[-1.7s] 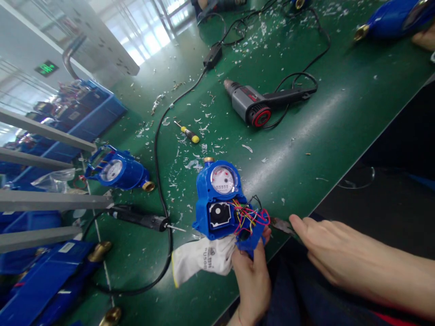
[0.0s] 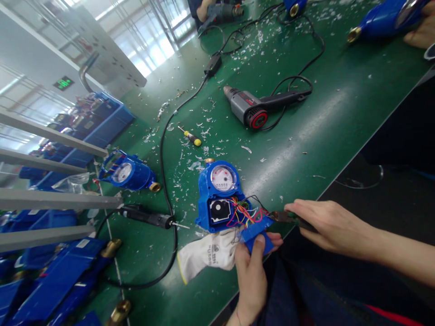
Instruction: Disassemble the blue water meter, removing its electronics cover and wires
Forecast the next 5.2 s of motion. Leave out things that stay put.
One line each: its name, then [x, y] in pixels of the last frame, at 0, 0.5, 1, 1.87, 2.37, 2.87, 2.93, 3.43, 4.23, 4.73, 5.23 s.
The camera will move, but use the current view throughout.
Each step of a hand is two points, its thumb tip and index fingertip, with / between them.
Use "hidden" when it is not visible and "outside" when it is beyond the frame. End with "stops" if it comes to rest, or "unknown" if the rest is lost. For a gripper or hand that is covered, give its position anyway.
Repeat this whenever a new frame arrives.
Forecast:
blue plastic electronics cover: [257, 235] [254, 242] [263, 240] [258, 234] stops
dark-handled cutting pliers: [291, 219] [337, 173] [321, 201] [296, 245] [315, 202] [302, 239] [301, 239] [301, 233] [301, 223] [298, 234] [294, 231]
left hand: [260, 232]/[271, 235] [261, 238]/[268, 240] [272, 238]/[282, 239] [273, 235]/[271, 230] [275, 234]/[278, 233] [272, 232]/[272, 227] [272, 233]/[272, 229] [271, 233]/[271, 227] [273, 232]/[276, 232] [272, 234]/[274, 233] [274, 237]/[276, 238]
right hand: [302, 218]/[287, 212] [325, 182]/[317, 172] unknown

